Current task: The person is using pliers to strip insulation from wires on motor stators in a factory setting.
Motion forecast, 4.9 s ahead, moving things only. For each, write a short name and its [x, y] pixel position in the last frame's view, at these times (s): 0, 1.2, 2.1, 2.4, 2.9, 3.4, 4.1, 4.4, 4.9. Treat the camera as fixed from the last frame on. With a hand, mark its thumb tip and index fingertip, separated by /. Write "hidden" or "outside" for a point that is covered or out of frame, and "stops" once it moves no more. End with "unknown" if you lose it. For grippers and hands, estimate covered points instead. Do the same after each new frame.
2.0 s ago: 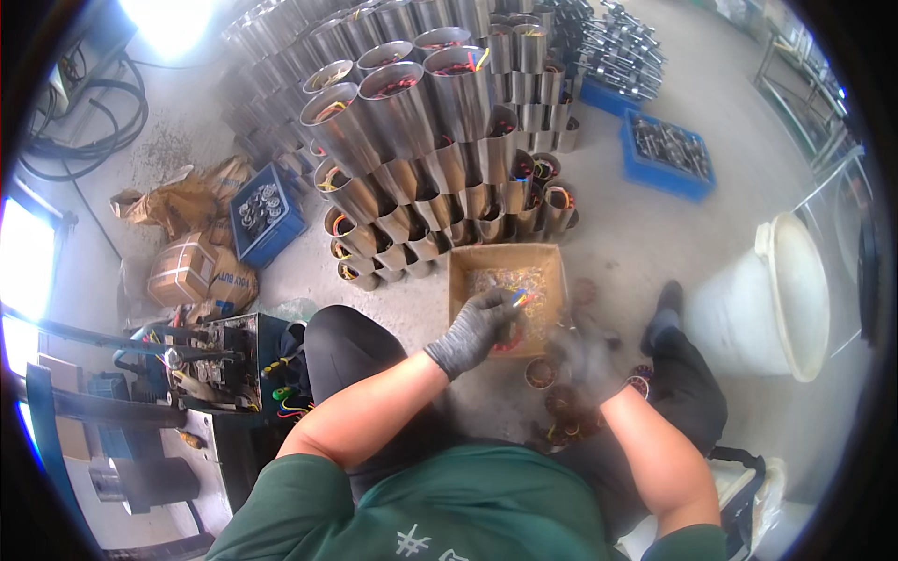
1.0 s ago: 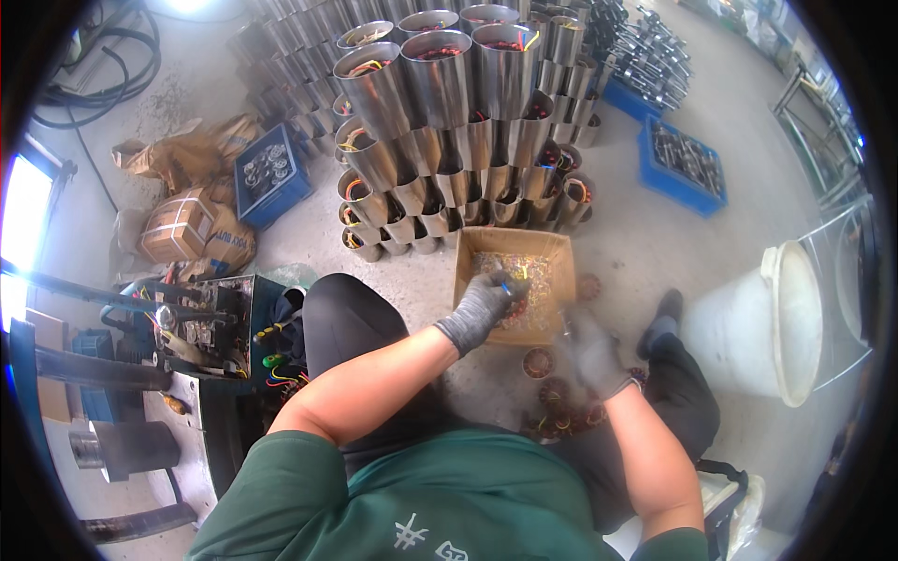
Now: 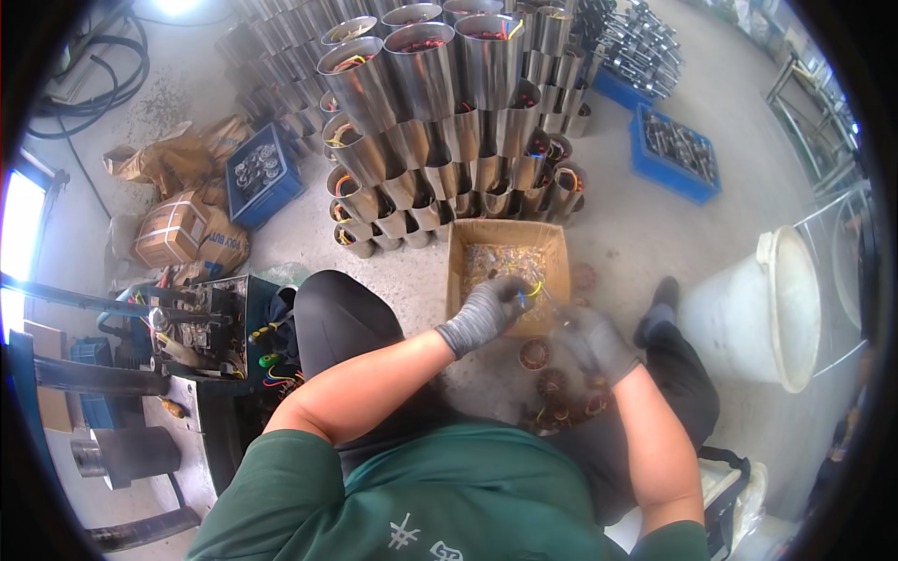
metal pliers: [557, 311] [562, 319] [559, 319] [566, 307] [553, 310] [605, 273] [634, 268] [671, 255] [652, 248]
motor stator with colored wires: [502, 311] [505, 321] [500, 313] [507, 321] [502, 323] [303, 245] hidden hidden hidden
left hand: [529, 302]/[527, 297] [520, 308]/[527, 305] [524, 286]/[522, 297] [524, 293]/[523, 299] [527, 291]/[527, 292] [275, 260]/[299, 255] [271, 366]/[265, 356] [379, 273]/[389, 252] [500, 376]/[520, 365]
right hand: [553, 322]/[552, 311] [567, 339]/[577, 324] [543, 322]/[546, 305] [555, 317]/[555, 306] [551, 312]/[546, 303] [594, 297]/[594, 278] [625, 294]/[622, 278] [656, 282]/[642, 274] [633, 256]/[628, 258]

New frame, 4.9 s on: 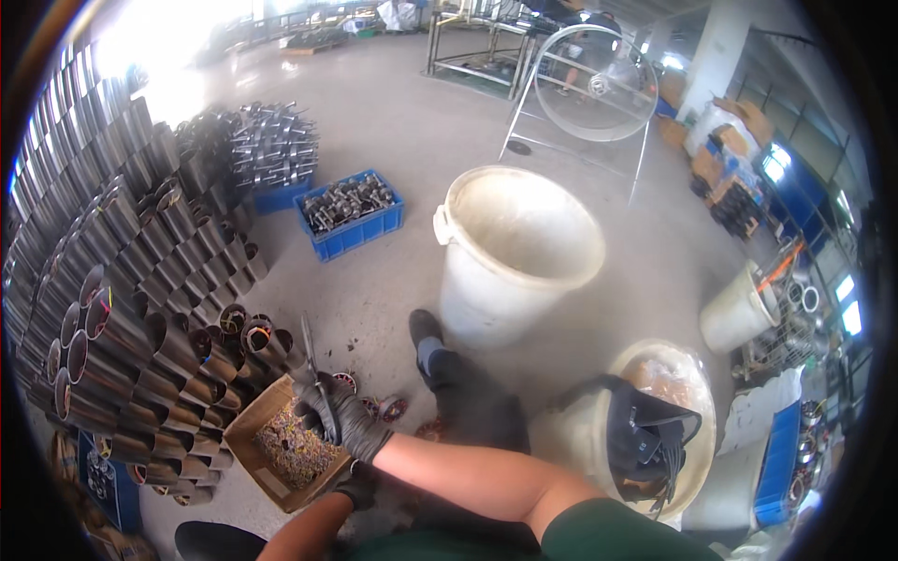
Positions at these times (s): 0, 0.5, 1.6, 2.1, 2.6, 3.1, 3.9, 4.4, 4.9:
metal pliers: [312, 362] [295, 389] [311, 392] [324, 378] [339, 364] [310, 388] [328, 431] [297, 454] [288, 454]
motor stator with colored wires: hidden hidden [309, 442] [307, 450] [316, 418] [304, 438] [281, 471] [279, 474] [282, 479]
left hand: [371, 501]/[377, 479] [383, 490]/[373, 473] [299, 449]/[283, 439] [289, 454]/[280, 439] [250, 443]/[244, 421] [277, 436]/[282, 422] [266, 442]/[273, 448] [264, 455]/[268, 451] [266, 454]/[272, 451]
right hand: [298, 386]/[303, 386] [288, 415]/[292, 397] [304, 430]/[304, 411] [302, 421]/[302, 418] [326, 384]/[320, 387] [303, 414]/[298, 416] [315, 441]/[316, 431] [302, 475]/[297, 460] [303, 476]/[300, 470]

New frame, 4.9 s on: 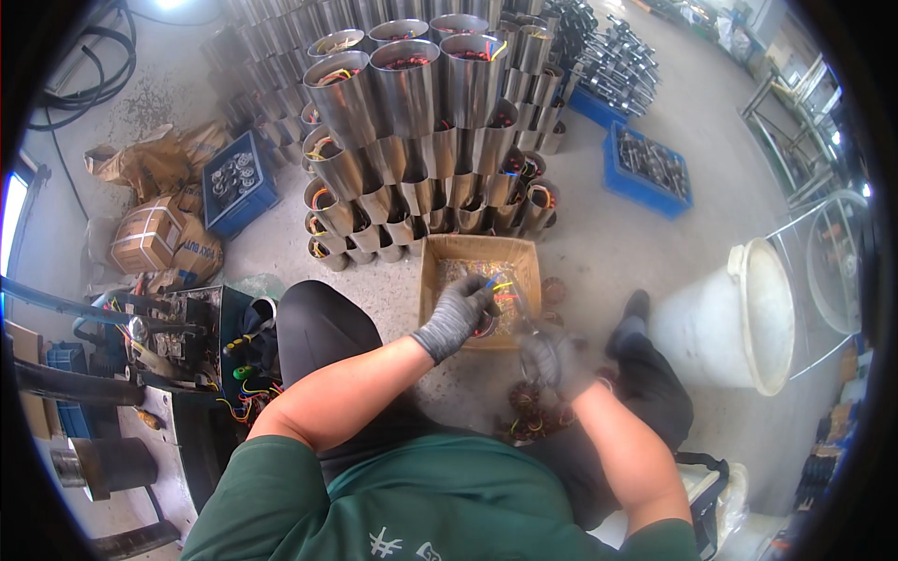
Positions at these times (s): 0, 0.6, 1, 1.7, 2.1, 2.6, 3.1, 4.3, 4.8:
metal pliers: [523, 309] [523, 309] [518, 323] [604, 319] hidden hidden hidden [586, 263] [555, 271]
motor stator with colored wires: [481, 320] [476, 335] [477, 325] [468, 287] [246, 293] [261, 455] hidden hidden hidden
motor stator with colored wires: hidden hidden hidden hidden hidden hidden [613, 306] [533, 302] [483, 323]
left hand: [493, 290]/[497, 292] [492, 304]/[497, 299] [492, 308]/[499, 300] [458, 257]/[460, 247] [236, 304]/[244, 297] [242, 436]/[241, 431] [261, 372]/[252, 354] [500, 274]/[509, 263] [499, 302]/[501, 295]
right hand: [519, 336]/[517, 329] [523, 328]/[520, 333] [523, 329]/[516, 329] [598, 309]/[598, 317] [573, 390]/[573, 383] [576, 386]/[571, 380] [635, 288]/[619, 282] [563, 288]/[548, 280] [507, 321]/[527, 283]

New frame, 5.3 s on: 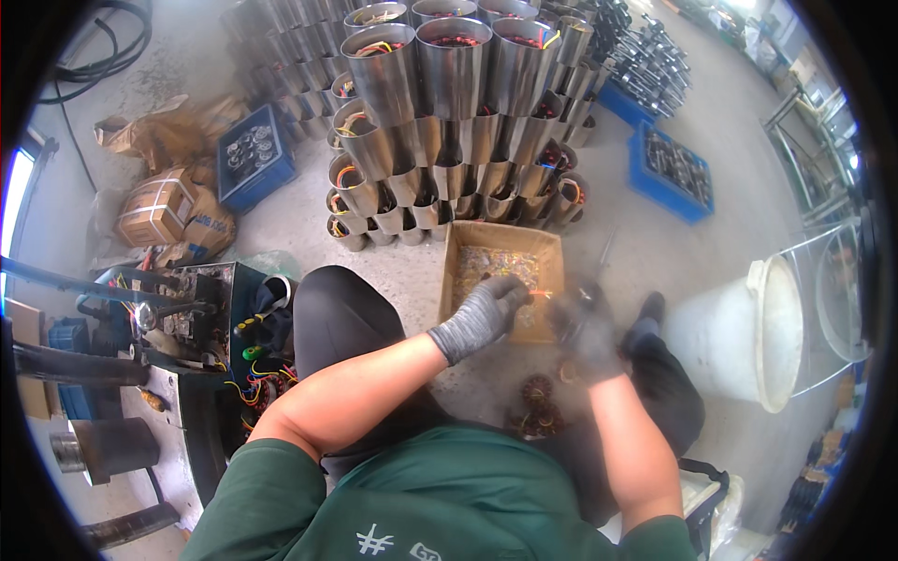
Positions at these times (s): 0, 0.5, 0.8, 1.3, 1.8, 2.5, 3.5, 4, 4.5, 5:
metal pliers: [600, 269] [544, 312] [549, 306] [529, 307] [599, 333] hidden hidden hidden hidden [571, 291]
motor stator with colored wires: [502, 320] [488, 317] [490, 313] [490, 327] [451, 260] [271, 443] hidden hidden hidden hidden
motor stator with colored wires: hidden hidden hidden hidden hidden hidden hidden [601, 295] [546, 319] [537, 308]
left hand: [528, 293]/[531, 299] [513, 290]/[515, 299] [504, 281]/[506, 295] [510, 291]/[511, 303] [409, 216]/[421, 227] [253, 423]/[258, 420] [292, 448]/[283, 445] [514, 291]/[513, 261] [535, 327]/[529, 297] [517, 284]/[522, 277]
right hand: [564, 300]/[577, 283] [538, 338]/[531, 323] [545, 336]/[536, 328] [527, 336]/[524, 322] [612, 307]/[605, 314] [590, 376]/[597, 360] [603, 316]/[599, 315] [612, 293]/[629, 276] [537, 320]/[551, 299] [552, 294]/[557, 285]

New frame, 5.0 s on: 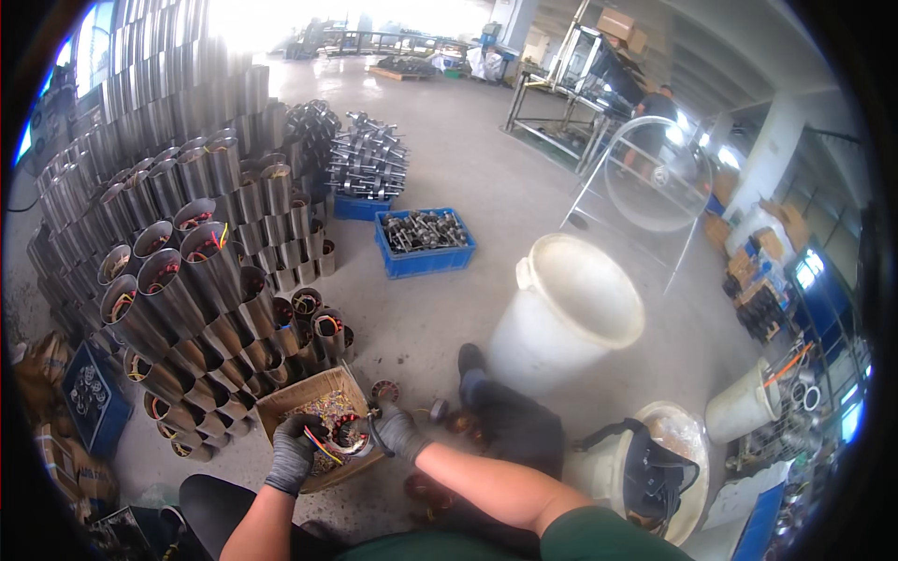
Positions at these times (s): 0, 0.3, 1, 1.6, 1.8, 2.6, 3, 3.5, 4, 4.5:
metal pliers: [369, 405] [371, 406] [361, 402] [362, 387] [356, 397] [347, 444] [347, 446] [367, 444] [349, 445] [350, 446]
motor stator with colored wires: [349, 436] [361, 445] [349, 470] [330, 463] [331, 461] [332, 462] [333, 466] [324, 465] [321, 459] [312, 456]
left hand: [319, 430]/[319, 422] [339, 458]/[343, 451] [336, 459]/[343, 466] [334, 447]/[338, 453] [327, 440]/[331, 445] [331, 441]/[337, 441] [337, 447]/[339, 446] [326, 439]/[330, 439] [328, 443]/[324, 447] [306, 431]/[309, 439]
right hand: [353, 419]/[358, 407] [357, 419]/[364, 412] [354, 421]/[345, 422] [356, 431]/[358, 409] [354, 443]/[354, 418] [355, 461]/[350, 457] [359, 465]/[354, 461] [367, 453]/[364, 438] [357, 465]/[354, 460] [353, 469]/[350, 466]

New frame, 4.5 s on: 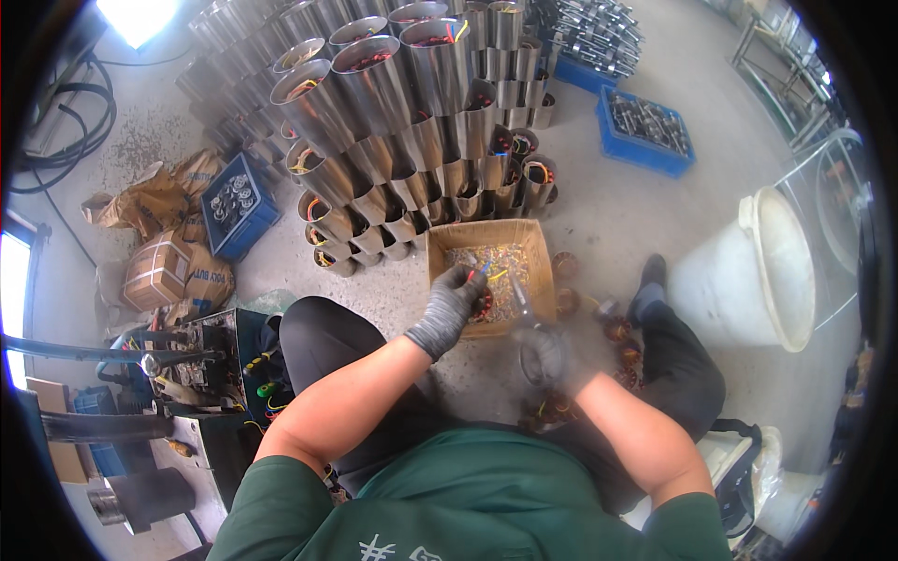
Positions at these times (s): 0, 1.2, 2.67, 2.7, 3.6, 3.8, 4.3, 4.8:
metal pliers: [525, 307] [577, 324] hidden hidden [597, 257] stops
motor stator with colored wires: [477, 303] [301, 242] hidden hidden hidden hidden hidden hidden
left hand: [483, 273]/[482, 283] [248, 276]/[264, 272] [313, 467]/[301, 458] [309, 460]/[296, 450] [546, 328]/[545, 309] [548, 334]/[545, 309] [536, 304]/[535, 305] [463, 240]/[471, 236]
right hand: [516, 333]/[512, 329] [577, 332]/[583, 315] [586, 341]/[592, 333] [591, 337]/[597, 329] [578, 292]/[568, 274] [560, 286]/[553, 273] [572, 278]/[549, 274] [579, 274]/[561, 270]

